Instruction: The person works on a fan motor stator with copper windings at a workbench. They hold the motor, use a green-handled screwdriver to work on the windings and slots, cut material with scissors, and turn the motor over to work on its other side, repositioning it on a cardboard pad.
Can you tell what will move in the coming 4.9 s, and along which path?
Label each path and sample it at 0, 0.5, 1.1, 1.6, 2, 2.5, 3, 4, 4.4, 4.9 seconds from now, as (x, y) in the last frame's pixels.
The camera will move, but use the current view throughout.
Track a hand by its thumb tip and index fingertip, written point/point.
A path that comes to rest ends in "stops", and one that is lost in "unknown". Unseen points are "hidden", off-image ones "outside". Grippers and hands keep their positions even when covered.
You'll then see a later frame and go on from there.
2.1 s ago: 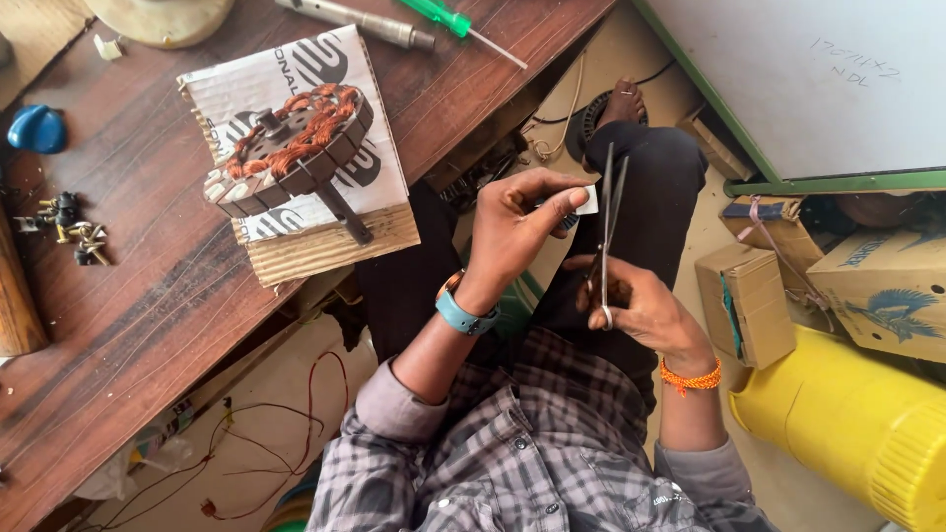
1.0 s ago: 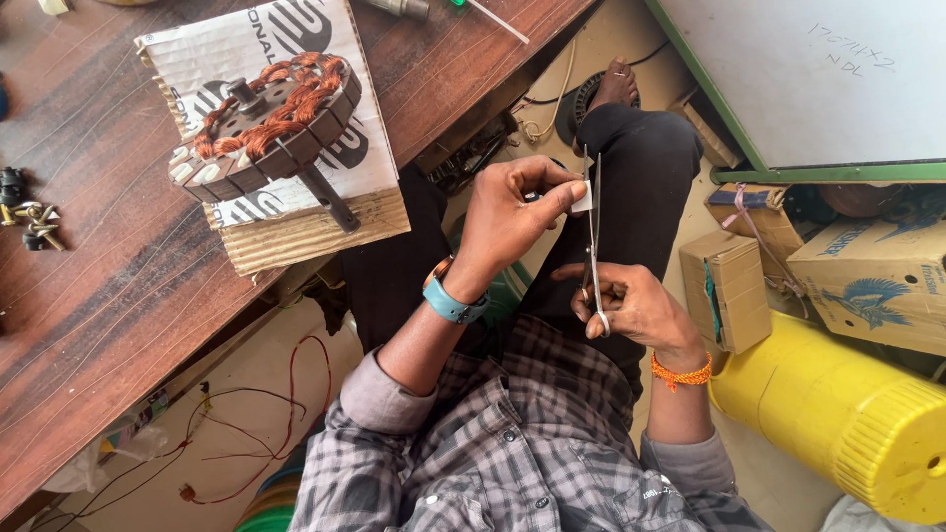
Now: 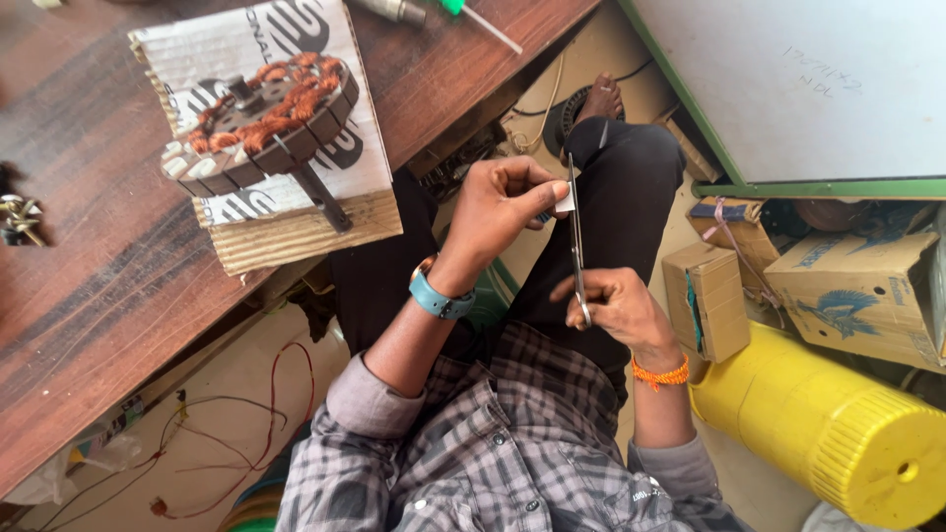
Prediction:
steel scissors: (576, 248) (614, 238) (575, 248) (579, 250) (661, 161) (674, 56) (697, 150) (593, 246) (588, 251) (641, 93)
small white insulation paper piece: (565, 198) (570, 172) (574, 192) (570, 187) (555, 148) (553, 161) (565, 161) (567, 196) (564, 203) (559, 152)
left hand: (561, 182)/(561, 187) (561, 169)/(559, 152) (566, 186)/(569, 180) (563, 177)/(568, 175) (547, 152)/(552, 154) (547, 161)/(554, 153) (554, 159)/(560, 159) (561, 191)/(563, 192) (559, 192)/(561, 196) (546, 152)/(546, 152)
right hand: (584, 312)/(561, 289) (578, 316)/(565, 261) (562, 317)/(546, 275) (576, 306)/(564, 289) (644, 222)/(644, 178) (607, 151)/(638, 45) (621, 220)/(640, 153) (595, 323)/(573, 274) (588, 324)/(569, 290) (643, 183)/(632, 129)

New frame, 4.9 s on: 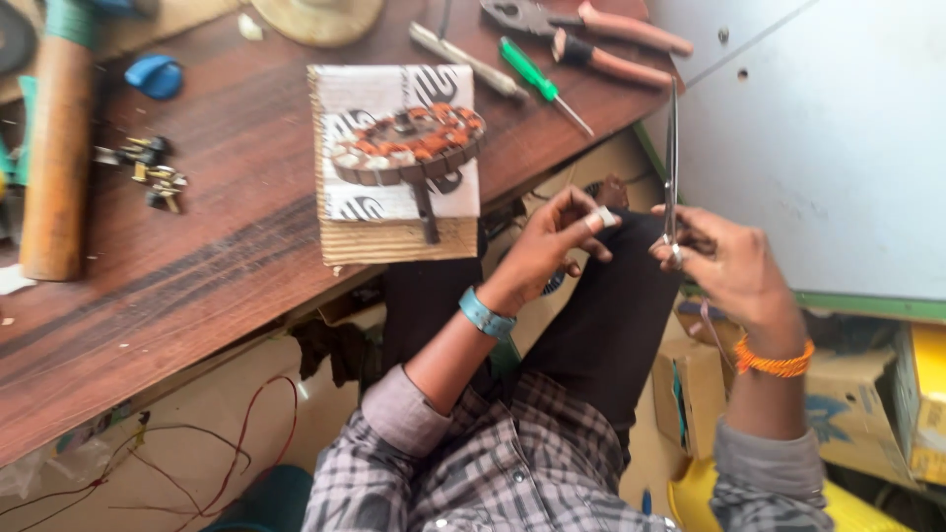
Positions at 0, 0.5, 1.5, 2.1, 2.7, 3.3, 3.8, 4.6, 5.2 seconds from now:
steel scissors: (671, 185) (548, 40) (551, 54) stops
small white insulation paper piece: (606, 217) (608, 215) (621, 200) (635, 226) (631, 244) (626, 242) (621, 241) (617, 235) (614, 231)
left hand: (597, 215)/(594, 216) (602, 211)/(602, 205) (615, 206)/(612, 202) (633, 227)/(632, 224) (622, 243)/(620, 246) (606, 232)/(602, 226) (623, 239)/(618, 233) (626, 241)/(625, 239) (607, 233)/(603, 233)
right hand: (667, 252)/(661, 210) (589, 69)/(573, 46) (612, 207)/(605, 186) (635, 229)/(643, 226) (638, 233)/(647, 233) (619, 228)/(616, 232) (633, 233)/(637, 223) (628, 240)/(640, 243) (618, 233)/(626, 230)

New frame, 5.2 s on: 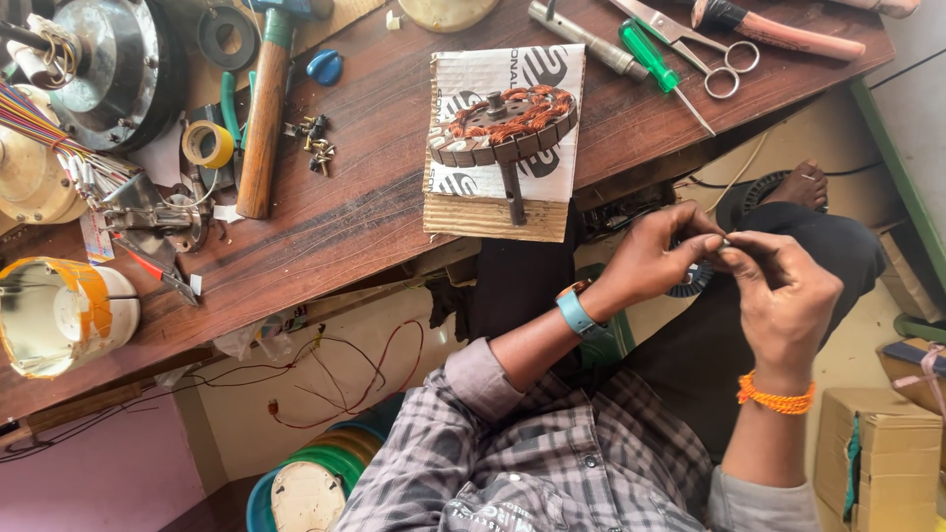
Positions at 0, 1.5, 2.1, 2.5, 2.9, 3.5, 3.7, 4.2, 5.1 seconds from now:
fan motor stator with copper windings: (503, 127) (503, 127) (507, 121) (501, 104) (486, 112) (481, 120) (479, 117) (498, 121) (492, 118)
small white insulation paper piece: (726, 241) (703, 284) (759, 304) (789, 279) (671, 214) (521, 140) (526, 137) (528, 184) (552, 135)
left hand: (718, 241)/(715, 240) (697, 321)/(695, 302) (522, 147)/(506, 43) (499, 131)/(404, 2) (483, 133)/(453, 42) (486, 140)/(460, 64) (489, 136)/(461, 67) (505, 140)/(479, 68) (494, 140)/(478, 61)
right hand: (727, 244)/(741, 242) (709, 306)/(695, 304) (766, 312)/(764, 307) (786, 282)/(793, 276) (663, 208)/(679, 201) (516, 139)/(531, 143) (516, 137)/(527, 148) (538, 163)/(554, 159) (548, 142)/(575, 125)

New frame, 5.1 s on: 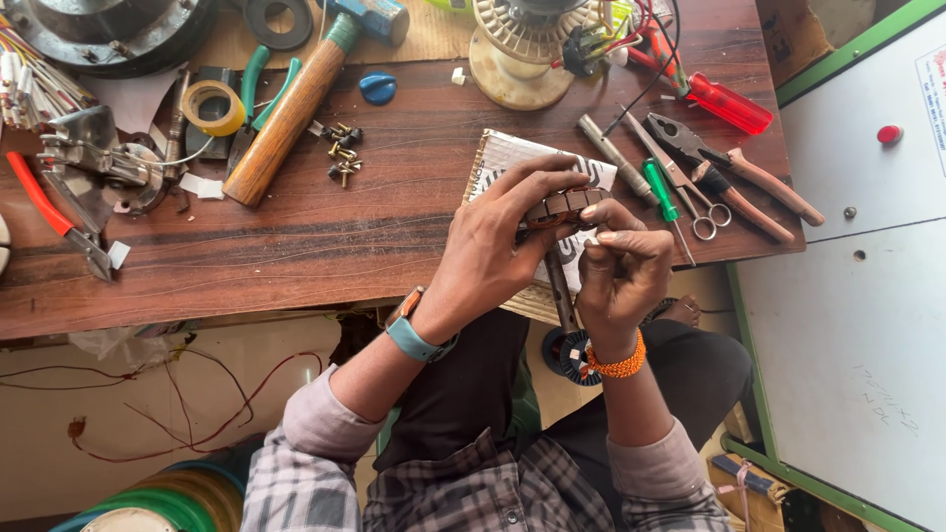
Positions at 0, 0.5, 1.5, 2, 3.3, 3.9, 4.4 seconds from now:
fan motor stator with copper windings: (553, 210) (542, 193) (558, 211) (562, 211) (580, 238) (584, 241) (582, 228)
small white insulation paper piece: (594, 239) (580, 226) (591, 226) (595, 222) (613, 256) (625, 264) (618, 248)
left hand: (559, 231)/(581, 168) (557, 211)/(577, 166) (571, 228)/(587, 187) (578, 228)/(595, 187) (603, 265)/(619, 214) (609, 273)/(635, 226) (606, 258)/(629, 210)
right hand: (592, 245)/(614, 237) (588, 234)/(610, 223) (599, 221)/(611, 225) (605, 225)/(615, 222) (621, 262)/(631, 253) (622, 272)/(634, 270) (615, 260)/(621, 253)

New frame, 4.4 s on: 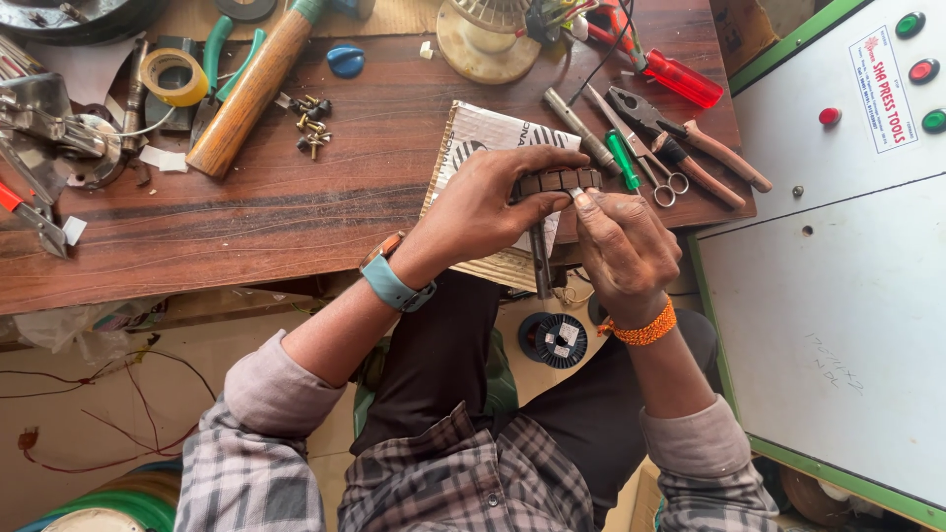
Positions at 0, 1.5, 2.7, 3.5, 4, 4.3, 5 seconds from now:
fan motor stator with copper windings: (544, 183) (546, 164) (505, 178) (509, 174) (512, 175) (510, 176) (519, 189)
left hand: (566, 204)/(585, 157) (576, 184)/(592, 137) (512, 236)/(509, 157) (519, 224)/(505, 168) (526, 221)/(512, 173) (526, 219)/(514, 172) (522, 221)/(531, 180)
right hand: (574, 208)/(579, 196) (592, 173)/(596, 165) (507, 218)/(531, 170) (512, 211)/(534, 170) (524, 203)/(535, 176) (526, 206)/(540, 174) (578, 228)/(587, 186)

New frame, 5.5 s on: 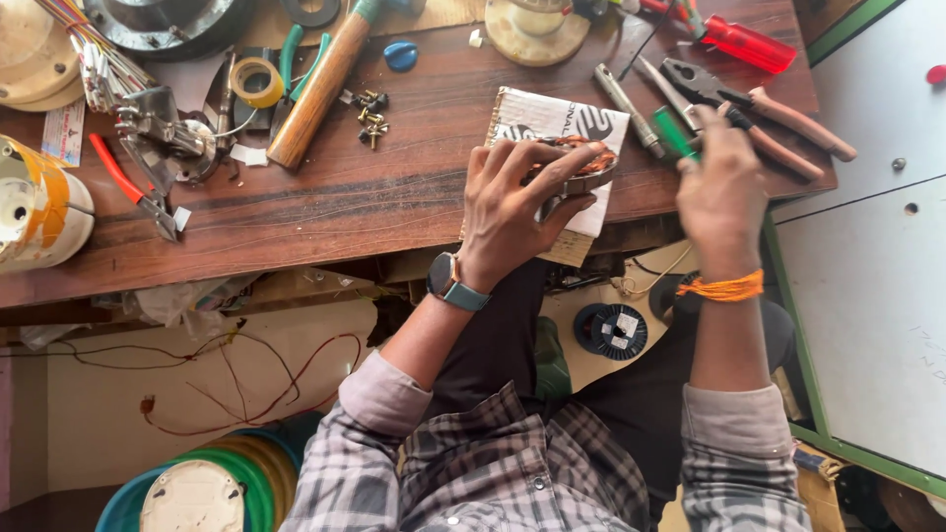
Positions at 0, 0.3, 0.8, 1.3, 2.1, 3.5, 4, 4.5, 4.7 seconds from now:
fan motor stator with copper windings: (562, 166) (567, 164) (570, 162) (567, 158) (563, 161) (566, 138) stops
green-handled screwdriver: (683, 145) (723, 186) (704, 188) (670, 194) (649, 176) (674, 176) (641, 204) (633, 220) (667, 187)
left hand: (591, 200)/(594, 148) (588, 193)/(591, 153) (599, 201)/(590, 108) (602, 197)/(606, 156) (597, 200)/(597, 157) (589, 176)/(592, 106) (587, 162)/(594, 115) stops
right hand: (681, 156)/(704, 108) (718, 195)/(722, 167) (689, 193)/(726, 172) (615, 187)/(640, 166) (601, 176)/(618, 164) (620, 166)/(639, 152) (597, 167)/(611, 165) (594, 171)/(607, 172) (607, 163)/(620, 162)

